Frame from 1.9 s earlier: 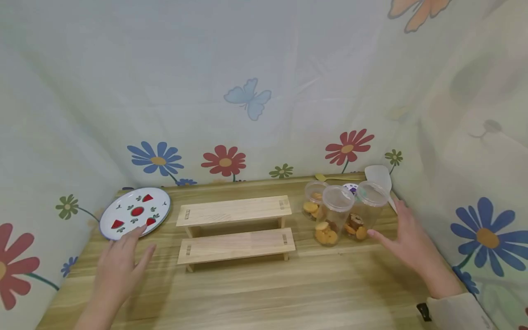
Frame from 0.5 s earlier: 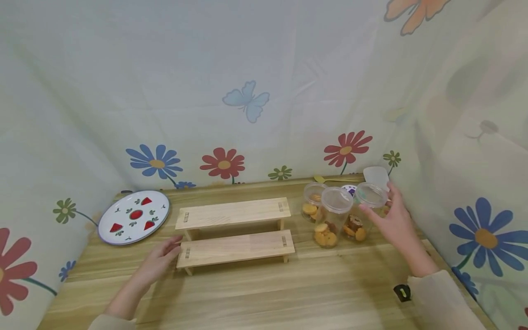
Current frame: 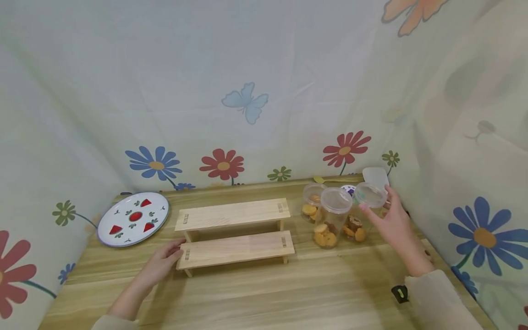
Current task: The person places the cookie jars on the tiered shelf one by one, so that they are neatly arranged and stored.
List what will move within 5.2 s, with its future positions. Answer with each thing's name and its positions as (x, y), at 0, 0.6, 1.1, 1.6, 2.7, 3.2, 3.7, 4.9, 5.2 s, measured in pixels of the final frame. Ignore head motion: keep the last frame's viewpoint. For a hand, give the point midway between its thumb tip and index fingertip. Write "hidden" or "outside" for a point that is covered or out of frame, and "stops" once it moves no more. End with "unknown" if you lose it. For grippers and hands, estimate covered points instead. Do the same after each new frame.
tall clear cookie jar: (363, 212) (363, 213) (372, 212) (377, 220) (324, 219) (296, 213) (271, 203) (207, 191) (205, 191)
right hand: (368, 193) (365, 196) (374, 194) (376, 201) (321, 200) (293, 193) (267, 180) (197, 169) (195, 169)

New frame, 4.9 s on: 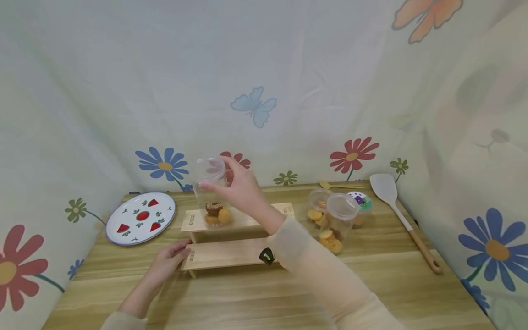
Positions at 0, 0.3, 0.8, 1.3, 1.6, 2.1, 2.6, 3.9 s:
right hand: (204, 171) (203, 171) (204, 168) (212, 172) (226, 185) (262, 204) (313, 198) (333, 210)

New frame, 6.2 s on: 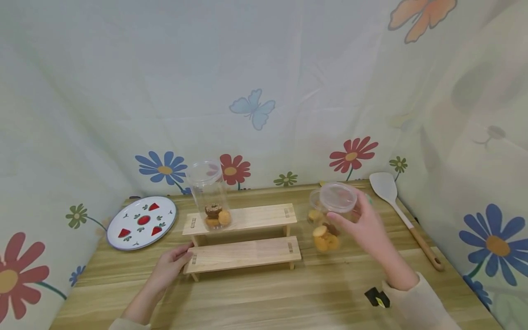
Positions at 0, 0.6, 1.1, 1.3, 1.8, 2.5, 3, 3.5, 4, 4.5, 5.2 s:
tall clear cookie jar: (332, 218) (312, 213) (297, 204) (292, 199) (282, 193) (268, 190) stops
right hand: (329, 199) (308, 194) (294, 184) (288, 179) (278, 170) (261, 166) (270, 164) (298, 175) (316, 187) (314, 193) (315, 195)

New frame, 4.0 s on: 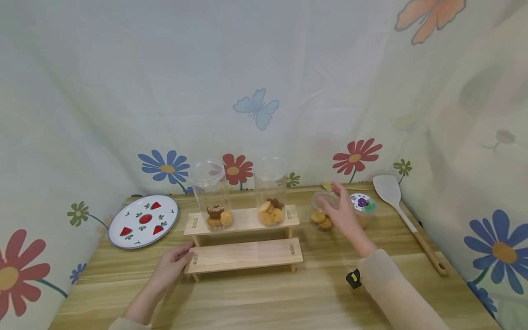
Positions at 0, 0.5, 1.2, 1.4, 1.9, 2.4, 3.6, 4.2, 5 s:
short cookie jar with clear lid: (323, 210) (323, 209) (323, 210) (323, 210) (322, 210) (321, 210) (311, 233) (285, 247) (249, 250)
right hand: (319, 189) (317, 194) (318, 196) (318, 197) (318, 197) (316, 197) (303, 218) (275, 234) (238, 233)

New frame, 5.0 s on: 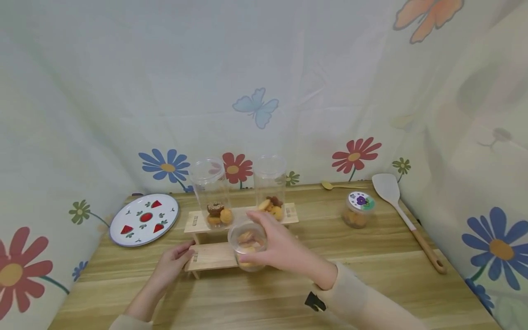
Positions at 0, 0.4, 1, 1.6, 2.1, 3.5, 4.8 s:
short cookie jar with clear lid: (248, 247) (230, 247) (222, 248) stops
right hand: (238, 231) (221, 231) (215, 236) (212, 234) (213, 232) (267, 242) (354, 202)

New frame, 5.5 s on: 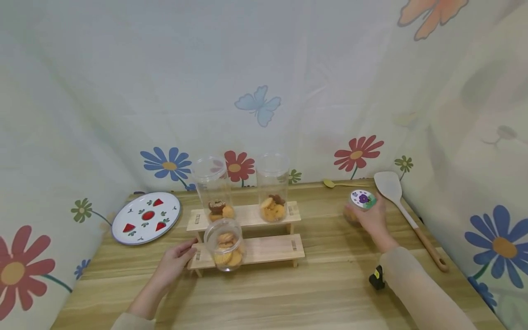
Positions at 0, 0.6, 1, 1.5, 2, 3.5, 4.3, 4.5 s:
short cookie jar with purple flower lid: (361, 204) (361, 205) (360, 204) (347, 205) (336, 216) (293, 240) (284, 240) (284, 240)
right hand: (356, 197) (356, 197) (355, 196) (342, 197) (331, 207) (287, 232) (277, 232) (277, 231)

